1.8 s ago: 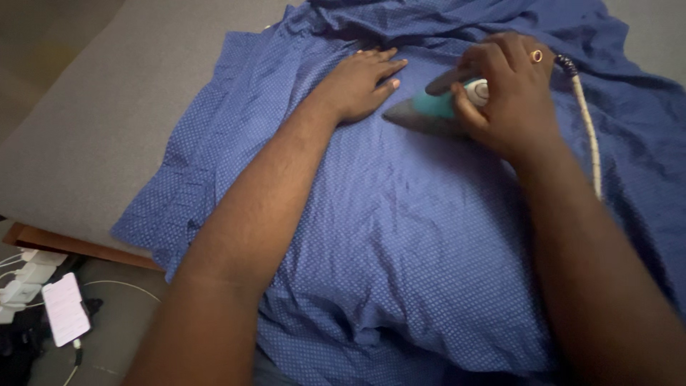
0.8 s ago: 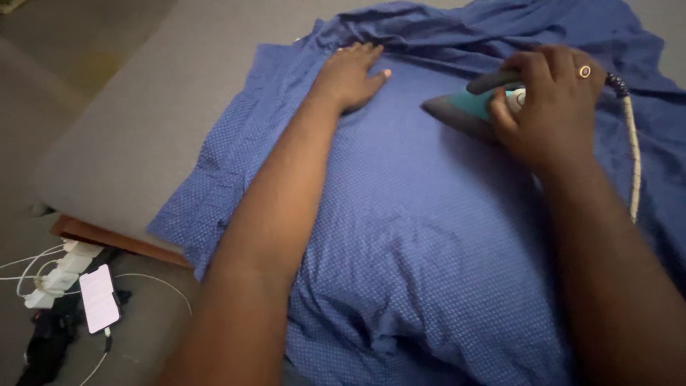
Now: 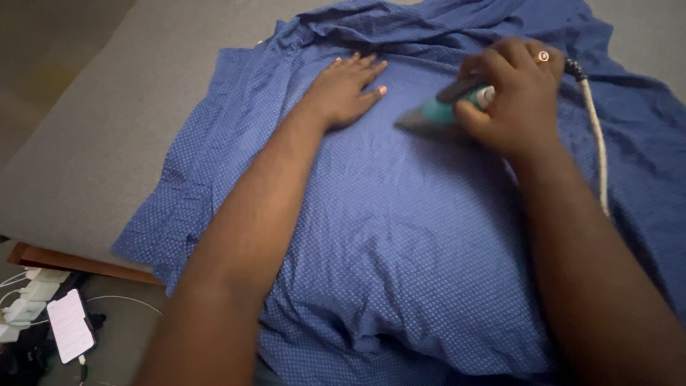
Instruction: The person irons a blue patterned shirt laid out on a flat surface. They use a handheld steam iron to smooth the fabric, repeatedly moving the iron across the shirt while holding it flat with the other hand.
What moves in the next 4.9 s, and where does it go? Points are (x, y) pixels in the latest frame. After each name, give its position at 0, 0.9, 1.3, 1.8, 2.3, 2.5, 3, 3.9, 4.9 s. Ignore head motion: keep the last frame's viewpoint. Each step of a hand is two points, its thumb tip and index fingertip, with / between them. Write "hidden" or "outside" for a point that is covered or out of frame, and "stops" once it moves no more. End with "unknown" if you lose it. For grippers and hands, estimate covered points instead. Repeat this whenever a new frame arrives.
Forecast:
teal and gray iron: (476, 105) (479, 112) (481, 103) (483, 93) (478, 123) (508, 185) (506, 145) (567, 182) (568, 172)
blue patterned shirt: (409, 191) (409, 191) (409, 191) (409, 191) (409, 191) (409, 191) (417, 189) (423, 183) (405, 177)
left hand: (384, 92)/(384, 62) (382, 88)/(381, 59) (382, 86)/(380, 57) (381, 86)/(380, 57) (379, 88)/(376, 56) (377, 89)/(374, 59) (394, 114)/(392, 87) (309, 82)/(287, 55) (435, 69)/(410, 31)
right hand: (468, 109)/(473, 81) (472, 108)/(475, 88) (472, 100)/(480, 75) (474, 81)/(484, 62) (440, 126)/(471, 94) (467, 191)/(493, 154) (467, 147)/(492, 116) (529, 193)/(559, 161) (519, 176)/(556, 149)

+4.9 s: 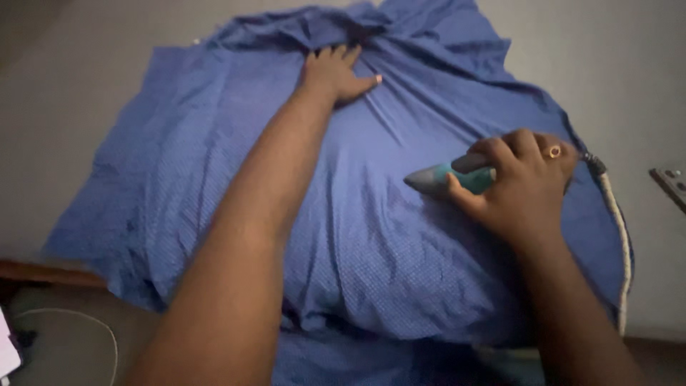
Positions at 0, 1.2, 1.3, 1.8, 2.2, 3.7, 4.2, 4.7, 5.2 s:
teal and gray iron: (491, 177) (502, 180) (501, 180) (495, 180) (496, 177) (510, 185) (455, 138) (446, 136) (426, 130)
blue patterned shirt: (354, 182) (379, 201) (378, 198) (367, 196) (364, 190) stops
left hand: (380, 80)/(357, 43) (344, 82)/(323, 49) (354, 93)/(335, 59) (352, 103)/(335, 80) (367, 124)/(334, 73) (388, 113)/(374, 79) (382, 113)/(372, 84) (375, 110)/(368, 77) (367, 102)/(359, 72)
right hand: (451, 180)/(481, 157) (466, 186)/(496, 163) (467, 185)/(496, 162) (460, 183)/(493, 165) (461, 182)/(494, 160) (462, 186)/(494, 160) (416, 138)/(446, 114) (406, 129)/(430, 122) (390, 124)/(426, 104)

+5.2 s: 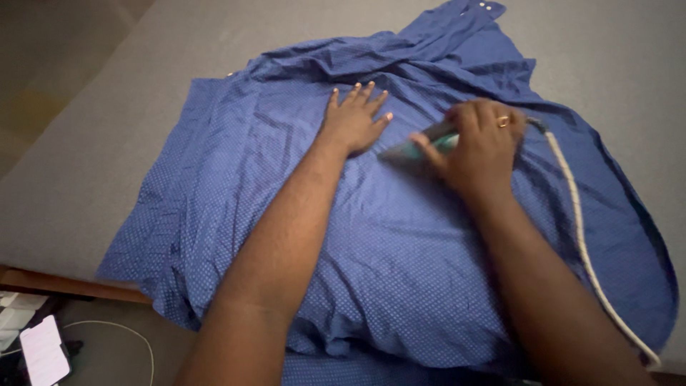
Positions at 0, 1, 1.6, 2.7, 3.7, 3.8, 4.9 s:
teal and gray iron: (453, 146) (476, 138) (446, 162) (464, 141) (464, 155) (465, 163) (463, 160)
blue patterned shirt: (379, 202) (379, 202) (379, 202) (379, 202) (379, 202) (379, 202) (397, 193)
right hand: (417, 140)/(454, 120) (442, 134)/(468, 111) (424, 168)/(439, 136) (436, 137)/(460, 113) (449, 159)/(462, 136) (452, 167)/(463, 143) (538, 96)/(546, 100)

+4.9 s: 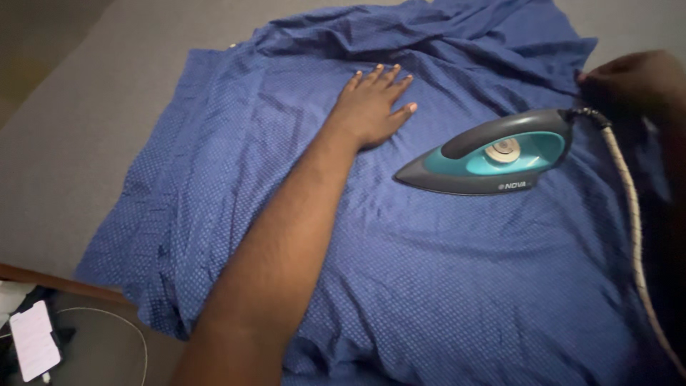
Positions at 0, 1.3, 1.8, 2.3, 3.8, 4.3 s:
blue patterned shirt: (407, 195) (401, 204) (405, 211) (393, 205) (402, 222) (402, 222)
left hand: (413, 109)/(408, 75) (321, 60)/(305, 39) (289, 53)/(271, 31) (300, 10)/(290, 7) (297, 32)/(303, 45) (399, 131)/(400, 97)
right hand: (579, 80)/(588, 85) (533, 115)/(526, 82) (548, 105)/(579, 70) (593, 63)/(615, 44) (459, 146)/(493, 132) (456, 151)/(492, 136)

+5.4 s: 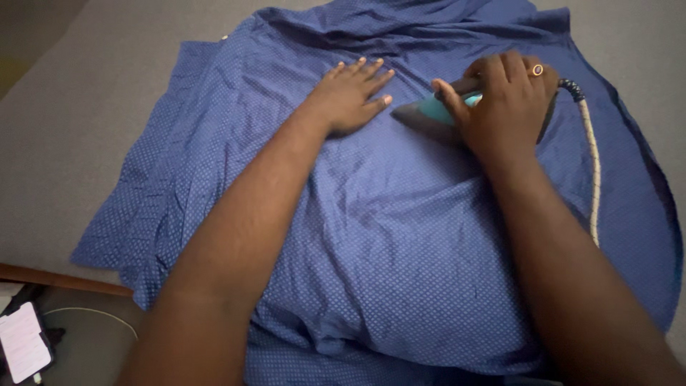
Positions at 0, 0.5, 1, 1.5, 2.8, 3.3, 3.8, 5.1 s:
teal and gray iron: (476, 110) (467, 130) (467, 115) (469, 125) stops
blue patterned shirt: (386, 180) (386, 180) (386, 180) (392, 201) (400, 200) (402, 213) (399, 223) (394, 197)
left hand: (389, 102)/(392, 69) (387, 102)/(386, 66) (384, 96)/(382, 60) (327, 98)/(316, 83) (287, 127)/(276, 107) (313, 292)/(279, 208) (318, 269)/(288, 189) (214, 74)/(208, 57)
right hand: (445, 95)/(475, 82) (447, 117)/(471, 103) (429, 116)/(450, 92) (484, 220)/(526, 176) (604, 228)/(644, 200) (512, 270)/(579, 214) (545, 262)/(564, 195) (527, 202)/(573, 158)

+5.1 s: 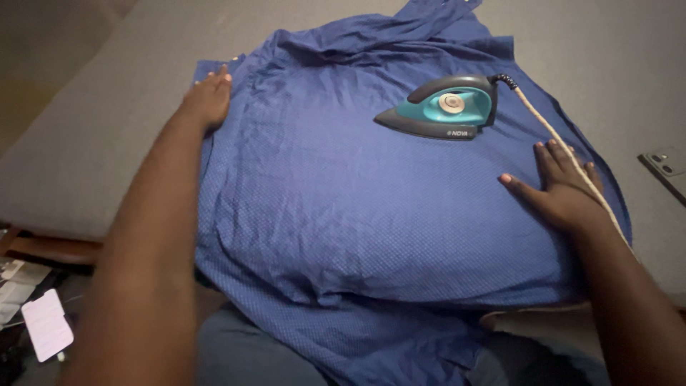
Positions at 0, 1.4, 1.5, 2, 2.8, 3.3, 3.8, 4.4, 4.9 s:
teal and gray iron: (443, 110) (452, 113) (449, 113) (392, 145) (396, 151) (446, 111) (410, 146) (432, 117) (421, 125)
blue patterned shirt: (384, 180) (358, 170) stops
left hand: (228, 76)/(224, 64) (370, 84)/(376, 62) (380, 99)/(389, 78) (383, 101)/(392, 82) (381, 99)/(387, 79) stops
right hand: (502, 182)/(544, 144) (433, 83)/(455, 86) (431, 80)/(458, 86) (371, 124)/(394, 123) (376, 132)/(395, 130) (438, 84)/(451, 86) (395, 132)/(410, 125) (415, 95)/(434, 97) (399, 100)/(421, 103)

